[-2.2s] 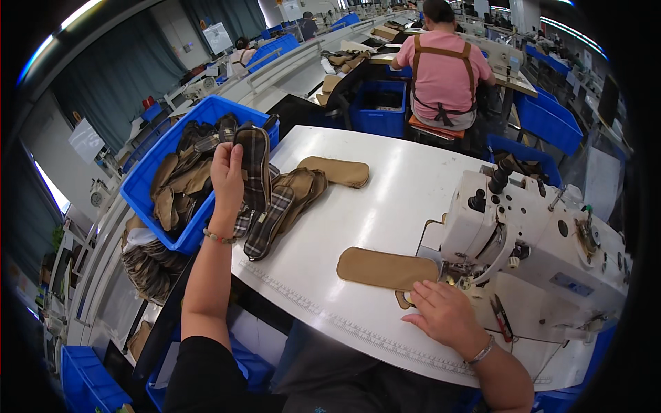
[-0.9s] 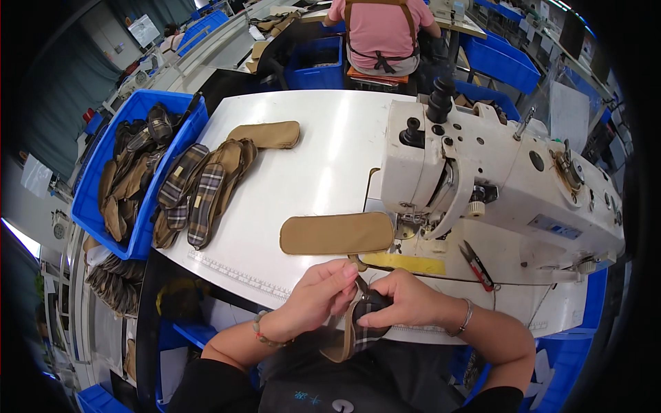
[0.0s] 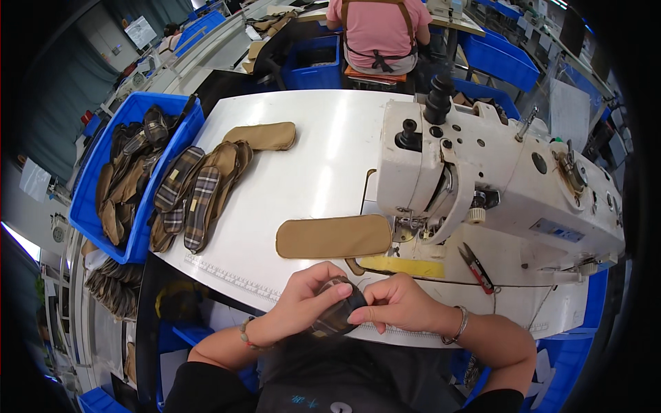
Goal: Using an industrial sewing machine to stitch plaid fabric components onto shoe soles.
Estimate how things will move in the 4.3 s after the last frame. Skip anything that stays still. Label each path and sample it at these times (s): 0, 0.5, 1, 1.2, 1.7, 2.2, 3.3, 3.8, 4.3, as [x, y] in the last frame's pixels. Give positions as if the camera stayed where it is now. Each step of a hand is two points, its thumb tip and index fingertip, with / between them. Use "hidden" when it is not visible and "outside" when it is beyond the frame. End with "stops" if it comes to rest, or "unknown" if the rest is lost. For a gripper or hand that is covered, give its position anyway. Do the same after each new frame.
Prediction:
plaid fabric piece with tan trim: [335, 312] [331, 256] [323, 248] [324, 250] [325, 249] [323, 247] [329, 243] [341, 227] [341, 226]
tan oval sole piece: [334, 236] [334, 236] [334, 236] [334, 236] [331, 225] [328, 226] [332, 231] [344, 215] [343, 213]
left hand: [346, 287]/[346, 287] [381, 231]/[381, 229] [376, 242]/[380, 239] [378, 242]/[381, 240] [376, 241]/[381, 239] [375, 252]/[378, 244] [378, 236]/[379, 226] [390, 208]/[397, 195] [392, 209]/[395, 192]
right hand: [351, 318]/[371, 324] [378, 278]/[386, 256] [368, 297]/[372, 270] [379, 297]/[378, 278] [389, 271]/[384, 259] [381, 283]/[377, 274] [390, 278]/[385, 262] [408, 255]/[401, 238] [406, 253]/[399, 235]

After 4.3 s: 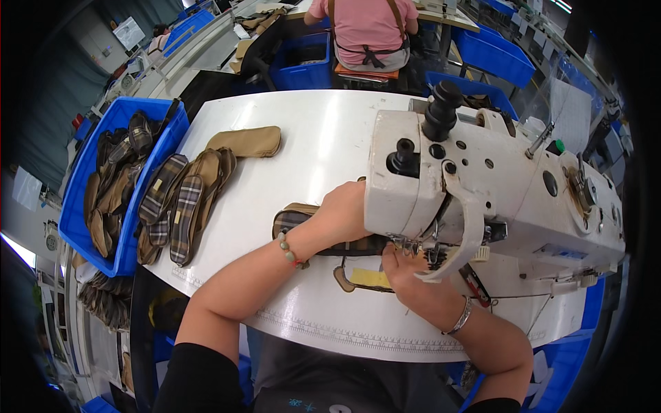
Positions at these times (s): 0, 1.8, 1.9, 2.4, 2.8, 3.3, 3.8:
plaid fabric piece with tan trim: [330, 236] [327, 233] [326, 233] [325, 237] [324, 242] [324, 248] [322, 250]
left hand: [384, 217]/[387, 199] [371, 253]/[384, 243] [370, 253]/[382, 242] [369, 254]/[379, 233] [370, 247]/[378, 227] stops
right hand: [399, 264]/[391, 245] [389, 267]/[386, 253] [379, 278]/[385, 260] [396, 276]/[389, 254] [397, 277]/[391, 261] [391, 282]/[387, 265] [391, 278]/[385, 256]

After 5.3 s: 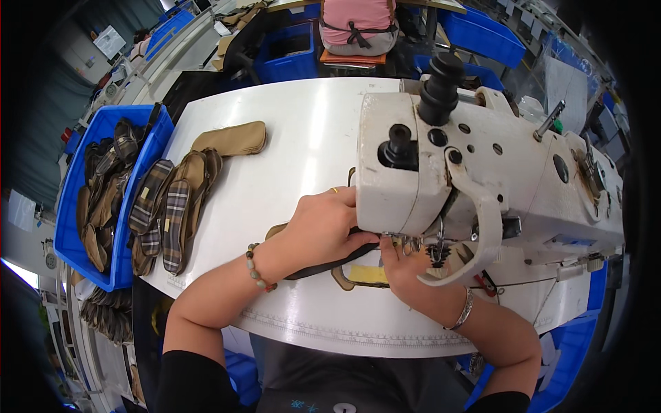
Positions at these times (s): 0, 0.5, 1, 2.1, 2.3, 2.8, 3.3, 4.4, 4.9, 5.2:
plaid fabric piece with tan trim: [322, 255] [324, 256] [322, 268] [325, 271] [341, 281] [349, 286] [348, 287] [361, 266] stops
left hand: [374, 235]/[377, 217] [371, 234]/[374, 217] [375, 232]/[375, 212] [366, 222]/[370, 203] [370, 229]/[370, 209] [375, 235]/[378, 213] [363, 258]/[377, 249] [350, 316]/[372, 277] [355, 310]/[374, 283] [359, 307]/[374, 283]
right hand: [397, 259]/[389, 234] [395, 267]/[383, 241] [398, 265]/[389, 240] [363, 306]/[348, 292] [369, 299]/[377, 285] [367, 311]/[388, 297] [374, 310]/[388, 296] [376, 316]/[388, 304] [372, 335]/[382, 339] [371, 334]/[381, 338]

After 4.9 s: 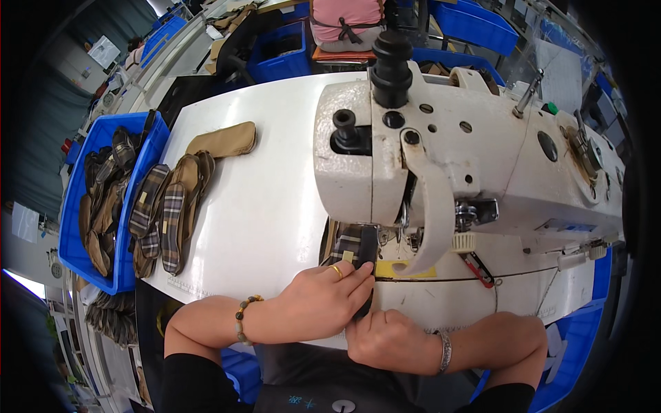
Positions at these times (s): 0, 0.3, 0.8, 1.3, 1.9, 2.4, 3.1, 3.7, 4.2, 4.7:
plaid fabric piece with tan trim: [351, 258] [352, 256] [352, 228] [351, 232] [349, 218] [354, 214] [349, 199] [349, 204] stops
left hand: [348, 305]/[366, 276] [352, 301]/[366, 276] [356, 264]/[370, 242] [355, 277]/[367, 258] [358, 251]/[370, 235] [353, 240]/[359, 230] [351, 238]/[327, 205] [349, 237]/[342, 229] [355, 254]/[362, 233] [363, 247]/[368, 232]
right hand: [367, 329]/[377, 334] [366, 328]/[376, 333] [376, 290]/[379, 285] [367, 310]/[376, 302] [373, 285]/[369, 264] [392, 249]/[381, 231] [394, 242]/[385, 220] [393, 249]/[379, 225] [385, 248]/[384, 242] [388, 262]/[386, 255]

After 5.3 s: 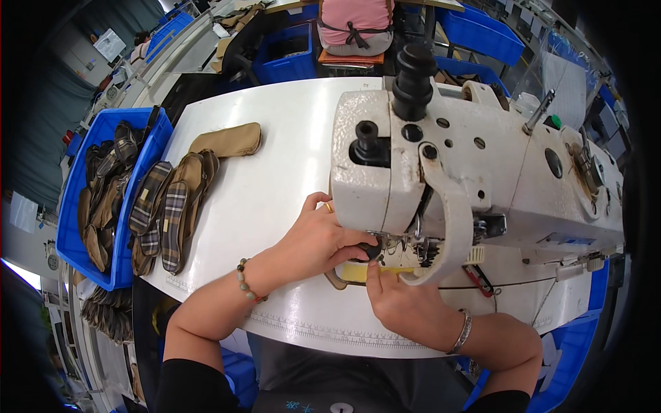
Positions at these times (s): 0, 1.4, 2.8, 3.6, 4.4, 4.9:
plaid fabric piece with tan trim: [362, 240] [353, 192] [350, 193] [343, 186] [322, 204] [321, 209]
left hand: [365, 260]/[372, 246] [374, 242]/[372, 236] [370, 245]/[375, 232] [373, 233]/[370, 215] [370, 227]/[372, 214] [363, 227]/[371, 211]
right hand: [383, 284]/[376, 265] [391, 251]/[391, 247] [399, 271]/[386, 243] [397, 268]/[387, 242] [396, 268]/[383, 246] [387, 277]/[373, 251]

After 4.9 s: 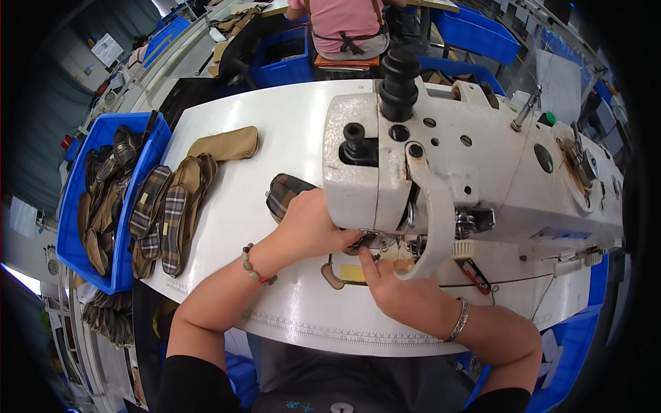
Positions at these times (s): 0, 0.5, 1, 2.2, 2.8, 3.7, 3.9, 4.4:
plaid fabric piece with tan trim: [317, 211] [315, 220] [315, 228] [315, 230] [315, 231] [315, 234] [314, 234] [315, 239]
left hand: [359, 228]/[367, 212] [363, 232]/[368, 216] [362, 227]/[367, 210] [348, 244]/[364, 232] [354, 242]/[366, 231] [351, 252]/[371, 239] stops
right hand: [384, 277]/[369, 251] [380, 278]/[372, 257] [381, 272]/[372, 254] [379, 262]/[373, 254] [379, 265]/[369, 250] [374, 277]/[365, 263] [375, 272]/[372, 261] [375, 279]/[371, 267]

